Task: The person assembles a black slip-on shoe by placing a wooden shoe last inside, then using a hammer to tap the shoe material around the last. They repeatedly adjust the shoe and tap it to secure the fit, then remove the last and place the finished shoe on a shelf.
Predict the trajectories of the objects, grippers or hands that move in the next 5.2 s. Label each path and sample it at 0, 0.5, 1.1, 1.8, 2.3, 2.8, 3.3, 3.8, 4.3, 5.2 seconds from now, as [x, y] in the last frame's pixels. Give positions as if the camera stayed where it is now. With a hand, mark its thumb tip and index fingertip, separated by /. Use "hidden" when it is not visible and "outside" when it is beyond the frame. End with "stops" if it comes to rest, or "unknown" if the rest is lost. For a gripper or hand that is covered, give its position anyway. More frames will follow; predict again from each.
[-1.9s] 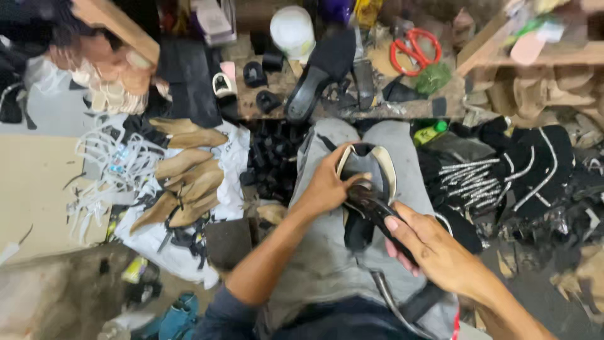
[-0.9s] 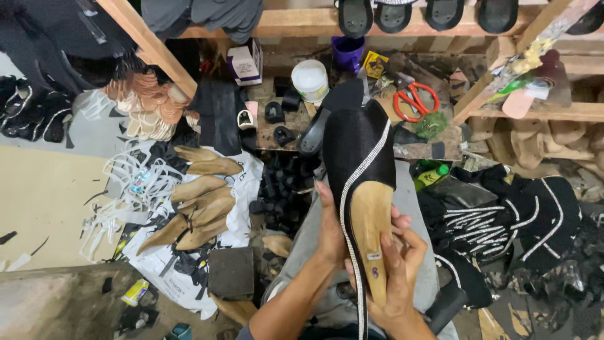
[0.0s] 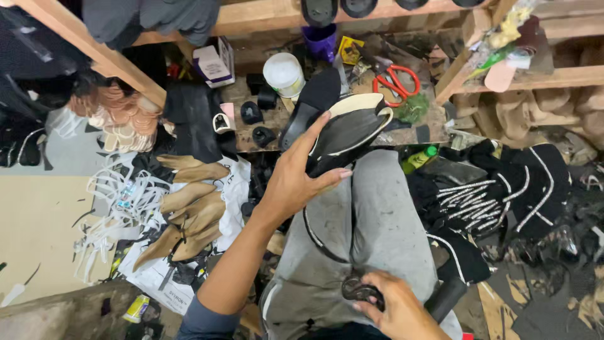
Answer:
black rhinestone-trimmed shoe on a wooden last: [344, 137] [354, 174] [352, 168] [355, 168] [361, 169] [313, 148] [329, 194] [327, 188] [332, 179] [336, 179]
dark metal lasting pincers: [368, 295] [433, 233] [396, 181] [393, 179] [430, 176] [419, 217] [336, 257] [320, 242] [324, 227] [330, 249]
left hand: [345, 177]/[325, 118] [375, 186]/[366, 148] [366, 174]/[366, 141] [378, 165]/[380, 145] [379, 182]/[383, 144] [309, 158]/[278, 129] [301, 229]/[298, 205] [300, 221]/[298, 199] [302, 218]/[308, 184] [307, 214]/[307, 177]
right hand: [359, 305]/[362, 279] [417, 227]/[425, 229] [387, 202]/[383, 187] [385, 200]/[394, 191] [425, 181]/[417, 170] [407, 211]/[403, 216] [332, 270]/[329, 255] [316, 244]/[326, 238] [322, 236]/[333, 228] [328, 252]/[335, 231]

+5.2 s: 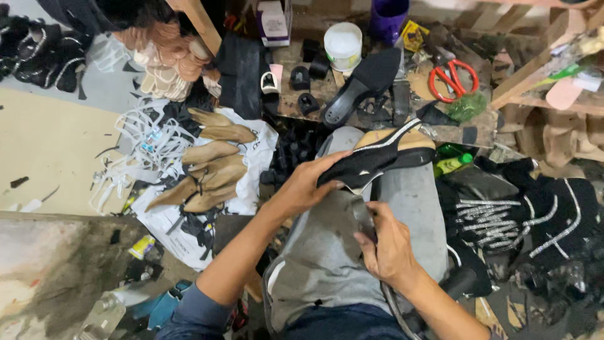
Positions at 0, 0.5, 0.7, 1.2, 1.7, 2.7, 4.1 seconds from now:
black rhinestone-trimmed shoe on a wooden last: [377, 157] [387, 172] [383, 170] [331, 129] [406, 124] [388, 149] [384, 153]
dark metal lasting pincers: [363, 219] [349, 259] [349, 259] [349, 259] [356, 256] [429, 165] [373, 285]
left hand: [340, 185]/[349, 149] [327, 198]/[348, 177] [325, 176]/[332, 151] [292, 130]/[356, 133] [398, 158]/[394, 93] [395, 154]/[402, 120] [415, 153]/[418, 136]
right hand: [356, 224]/[367, 205] [431, 175]/[457, 147] [423, 187]/[437, 152] [384, 248]/[420, 210] [349, 263]/[359, 251] [431, 191]/[430, 175] [398, 294]/[394, 272]

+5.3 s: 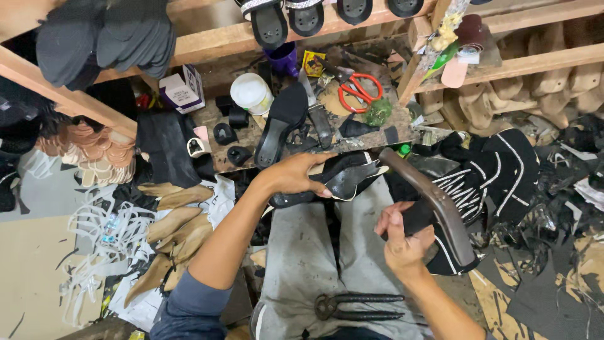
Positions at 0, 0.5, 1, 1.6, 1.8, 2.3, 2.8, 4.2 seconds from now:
black rhinestone-trimmed shoe on a wooden last: [326, 179] [324, 173] [326, 171] [328, 185] [324, 190] [308, 186] [315, 188] [324, 182]
dark metal lasting pincers: [354, 307] [354, 307] [354, 307] [354, 307] [354, 307] [342, 289] [332, 245] [332, 219]
cobbler's hammer with long metal head and black handle: [429, 206] [371, 185] [340, 200] [412, 305] [401, 331] outside stops
left hand: [325, 196]/[335, 154] [318, 203]/[321, 153] [322, 200]/[321, 157] [348, 204]/[338, 154] [365, 193]/[362, 165] [290, 213]/[276, 195] [302, 224]/[300, 186] [309, 203]/[299, 184]
right hand: [400, 207]/[400, 204] [368, 204]/[376, 184] [348, 212]/[362, 201] [431, 290]/[424, 274] [412, 296]/[420, 288] [339, 290]/[344, 281] [330, 250]/[324, 246] [338, 230]/[343, 224]

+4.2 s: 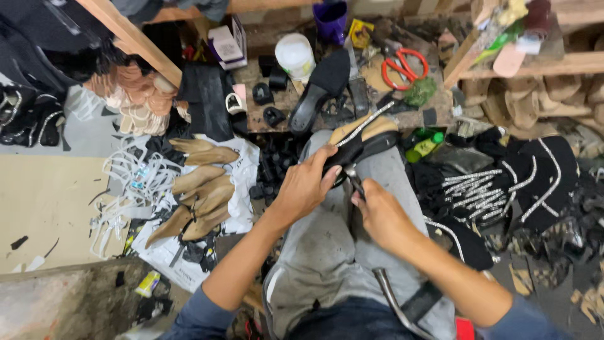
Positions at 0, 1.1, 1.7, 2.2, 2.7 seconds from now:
black rhinestone-trimmed shoe on a wooden last: [357, 148] [358, 149] [372, 163] [367, 160] [361, 159]
dark metal lasting pincers: [357, 189] [354, 288] stops
cobbler's hammer with long metal head and black handle: [417, 306] [415, 312] [473, 252] [355, 224] [375, 184]
left hand: [338, 167]/[331, 147] [345, 178]/[343, 140] [345, 188]/[346, 163] [343, 190]/[343, 164] [340, 186]/[340, 163]
right hand: [360, 201]/[366, 195] [448, 320]/[421, 285] [425, 218]/[413, 215] [374, 216]/[381, 196] [383, 202]/[389, 198]

